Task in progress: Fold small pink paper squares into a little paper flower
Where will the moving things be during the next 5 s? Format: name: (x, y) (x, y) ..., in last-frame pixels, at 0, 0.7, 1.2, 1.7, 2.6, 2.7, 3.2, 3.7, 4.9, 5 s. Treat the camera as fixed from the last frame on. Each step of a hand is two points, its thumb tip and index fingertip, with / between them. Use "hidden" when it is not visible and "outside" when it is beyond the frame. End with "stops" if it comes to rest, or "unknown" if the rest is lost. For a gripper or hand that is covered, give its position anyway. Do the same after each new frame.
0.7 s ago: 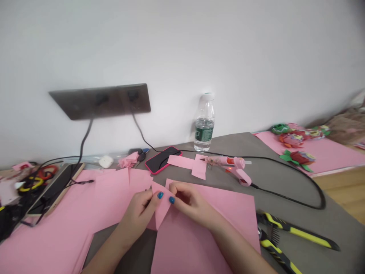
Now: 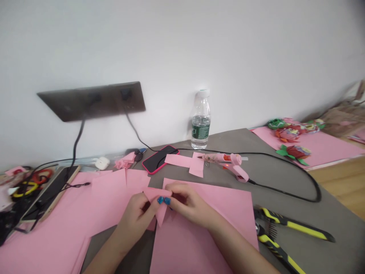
small pink paper square: (159, 203) (160, 203) (162, 207) (164, 204) (166, 198) (170, 188) (165, 207) (163, 188) (166, 186) (166, 186)
left hand: (163, 197)/(163, 211) (165, 197)/(170, 203) (168, 201)/(159, 217) (171, 205)/(164, 235) (178, 213)/(169, 240) (183, 227)/(171, 253) (151, 187)/(145, 211) (156, 188)/(169, 215) (160, 193)/(150, 211) (160, 193)/(149, 212)
right hand: (162, 197)/(173, 208) (167, 191)/(174, 199) (165, 193)/(173, 204) (167, 189)/(183, 201) (169, 183)/(182, 197) (174, 178)/(184, 193) (167, 192)/(182, 204) (176, 184)/(164, 184) (169, 184)/(178, 199) (169, 184)/(179, 199)

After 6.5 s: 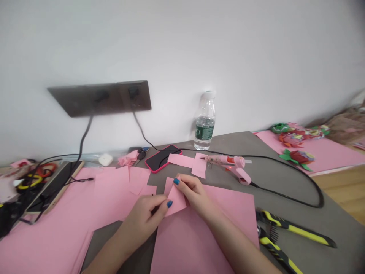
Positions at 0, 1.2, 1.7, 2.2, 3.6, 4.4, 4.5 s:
small pink paper square: (175, 200) (171, 189) (164, 190) (167, 191) (167, 197) (165, 201) (165, 201)
left hand: (168, 200)/(154, 213) (167, 193)/(167, 185) (163, 187)/(163, 190) (165, 192)/(164, 186) (168, 193)/(167, 201) (165, 192)/(170, 191) (165, 191)/(170, 191)
right hand: (175, 177)/(186, 192) (165, 196)/(173, 200) (169, 181)/(179, 191) (171, 182)/(174, 188) (168, 184)/(177, 194) (167, 188)/(176, 199) (168, 188)/(175, 200)

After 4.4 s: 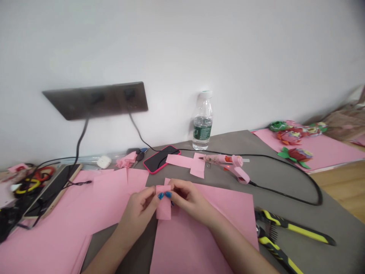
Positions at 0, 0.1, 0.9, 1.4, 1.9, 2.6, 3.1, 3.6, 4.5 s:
small pink paper square: (164, 202) (164, 203) (164, 208) (164, 210) (169, 216) (166, 204) (167, 209) (165, 191) (162, 185)
left hand: (163, 193)/(168, 193) (163, 193)/(169, 192) (163, 192)/(169, 208) (163, 194)/(159, 213) (168, 202)/(154, 218) (160, 192)/(159, 209) (160, 201)/(151, 214) (158, 189)/(162, 191) (159, 186)/(165, 191)
right hand: (166, 190)/(174, 200) (166, 189)/(174, 201) (167, 190)/(180, 206) (167, 191)/(180, 210) (166, 193)/(178, 206) (169, 185)/(179, 200) (167, 191)/(171, 200) (168, 184)/(174, 193) (169, 184)/(162, 186)

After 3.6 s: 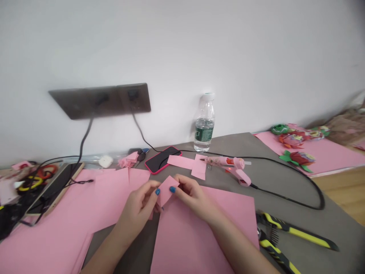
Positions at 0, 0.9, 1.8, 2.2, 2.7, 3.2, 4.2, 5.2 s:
small pink paper square: (167, 191) (163, 185) (171, 197) (167, 193) (167, 199) stops
left hand: (160, 190)/(163, 191) (160, 186)/(167, 191) (169, 194)/(171, 196) (165, 190)/(168, 195) (169, 194)/(166, 204) (172, 194)/(172, 198) stops
right hand: (170, 185)/(175, 193) (170, 184)/(164, 186) (175, 183)/(170, 191) (174, 183)/(173, 190) (165, 192)/(175, 195) (169, 184)/(175, 194) stops

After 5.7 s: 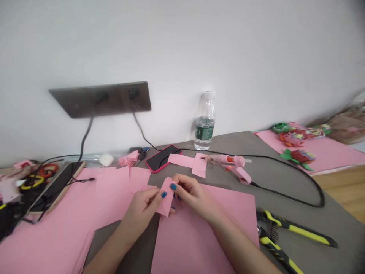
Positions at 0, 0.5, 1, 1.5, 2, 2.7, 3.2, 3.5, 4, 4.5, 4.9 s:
small pink paper square: (166, 197) (164, 206) (162, 208) (161, 208) (163, 189) (168, 189) (168, 188) (168, 188) (166, 189) (167, 189) (170, 185)
left hand: (167, 190)/(168, 208) (165, 190)/(161, 210) (162, 187)/(160, 205) (164, 189)/(156, 205) (169, 193)/(167, 195) (166, 186)/(167, 202) (167, 189)/(169, 201) (169, 190)/(170, 203) (172, 193)/(172, 200) (168, 188)/(171, 203) (166, 187)/(169, 204)
right hand: (170, 182)/(179, 193) (168, 190)/(178, 201) (166, 192)/(175, 203) (165, 193)/(176, 204) (172, 180)/(180, 192) (168, 186)/(170, 193) (169, 186)/(170, 192) (168, 186)/(171, 193) (168, 189)/(171, 196) (168, 187)/(170, 194) (171, 183)/(172, 188)

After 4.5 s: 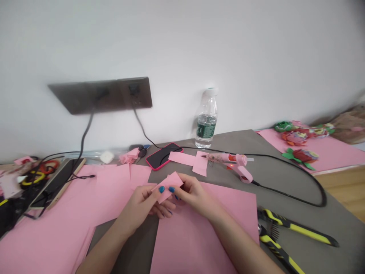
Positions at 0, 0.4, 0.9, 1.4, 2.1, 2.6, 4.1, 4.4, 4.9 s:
small pink paper square: (168, 186) (171, 182) (171, 183) (171, 182) (170, 181) (166, 191) (163, 209) (164, 203) (168, 208)
left hand: (169, 186)/(171, 200) (167, 185)/(169, 201) (168, 187)/(169, 205) (168, 188)/(169, 201) (168, 189)/(168, 200) (169, 187)/(169, 197) (163, 189)/(159, 202) (162, 188)/(157, 202) (166, 193)/(158, 205)
right hand: (168, 184)/(170, 191) (172, 180)/(173, 185) (172, 181)/(172, 186) (172, 179)/(171, 184) (171, 180)/(173, 185) (167, 188)/(169, 196) (165, 203)/(170, 209) (165, 196)/(174, 204) (170, 186)/(181, 199)

